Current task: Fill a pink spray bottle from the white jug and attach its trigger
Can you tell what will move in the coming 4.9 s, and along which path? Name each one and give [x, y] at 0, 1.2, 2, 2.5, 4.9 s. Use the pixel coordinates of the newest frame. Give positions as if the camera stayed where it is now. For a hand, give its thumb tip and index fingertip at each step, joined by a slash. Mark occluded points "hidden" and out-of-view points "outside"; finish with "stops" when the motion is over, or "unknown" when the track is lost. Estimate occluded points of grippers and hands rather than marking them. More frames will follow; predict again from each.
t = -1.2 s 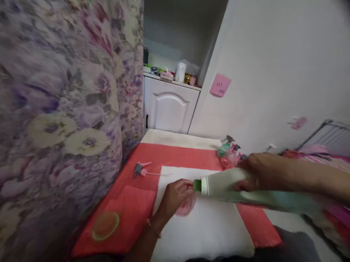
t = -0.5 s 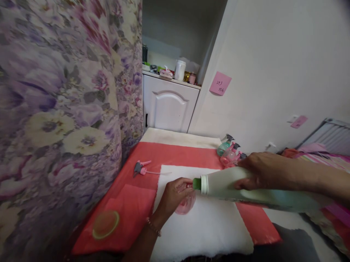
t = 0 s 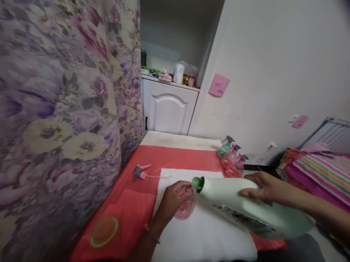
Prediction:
white jug with green spout: [252, 205] [197, 157] stops
clear pink spray bottle: [185, 206] [185, 202] [206, 211] stops
grey and pink spray trigger: [139, 172] [139, 172] [139, 172] [139, 172] [156, 180]
left hand: [192, 194]/[193, 188] [189, 197]/[190, 186] [207, 198]/[204, 190] [172, 219]/[168, 202] [168, 183]/[166, 182]
right hand: [240, 193]/[247, 195] [213, 174]/[213, 170] [231, 224]/[225, 219] [233, 225]/[228, 222] [232, 228]/[225, 226]

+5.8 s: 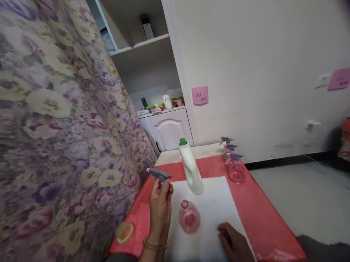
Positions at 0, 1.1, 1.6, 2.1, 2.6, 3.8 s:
grey and pink spray trigger: [159, 175] [181, 195] [180, 196] [179, 197] stops
left hand: [168, 181]/[165, 173] [187, 204]/[185, 195] [186, 206]/[184, 197] [187, 204]/[186, 198] [187, 206]/[186, 199] [186, 206]/[188, 201]
right hand: [220, 232]/[219, 233] [220, 234]/[218, 233] [221, 235]/[218, 233] [221, 235]/[219, 234] [199, 236]/[198, 209] [196, 226]/[196, 209]

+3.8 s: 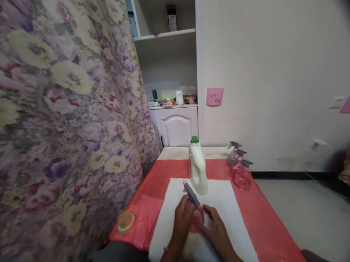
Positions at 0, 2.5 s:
left hand: [196, 202]/[197, 198] [201, 203]/[204, 201]

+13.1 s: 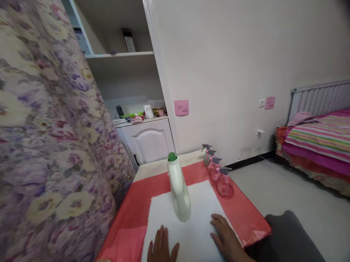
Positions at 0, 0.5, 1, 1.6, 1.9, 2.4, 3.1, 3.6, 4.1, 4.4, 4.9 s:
left hand: [172, 244]/[166, 230] [166, 227]/[159, 217] [167, 228]/[159, 217] [167, 227]/[158, 218] [167, 227]/[158, 218] [167, 229]/[158, 219] [167, 227]/[157, 219] [166, 210]/[161, 203] [168, 204]/[161, 197] [168, 203]/[160, 198] [172, 228]/[164, 216]
right hand: [215, 232]/[211, 223] [215, 234]/[211, 226] [215, 233]/[211, 226] [215, 235]/[211, 229] [215, 234]/[211, 228] [212, 224]/[209, 216] [212, 223]/[208, 217] [212, 224]/[208, 217] [212, 225]/[209, 217] [212, 223]/[208, 216] [213, 222]/[207, 214]

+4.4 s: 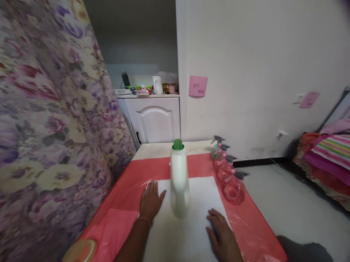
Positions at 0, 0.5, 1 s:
left hand: [164, 191]/[156, 183] [164, 218]/[157, 203] [165, 217]/[159, 203]

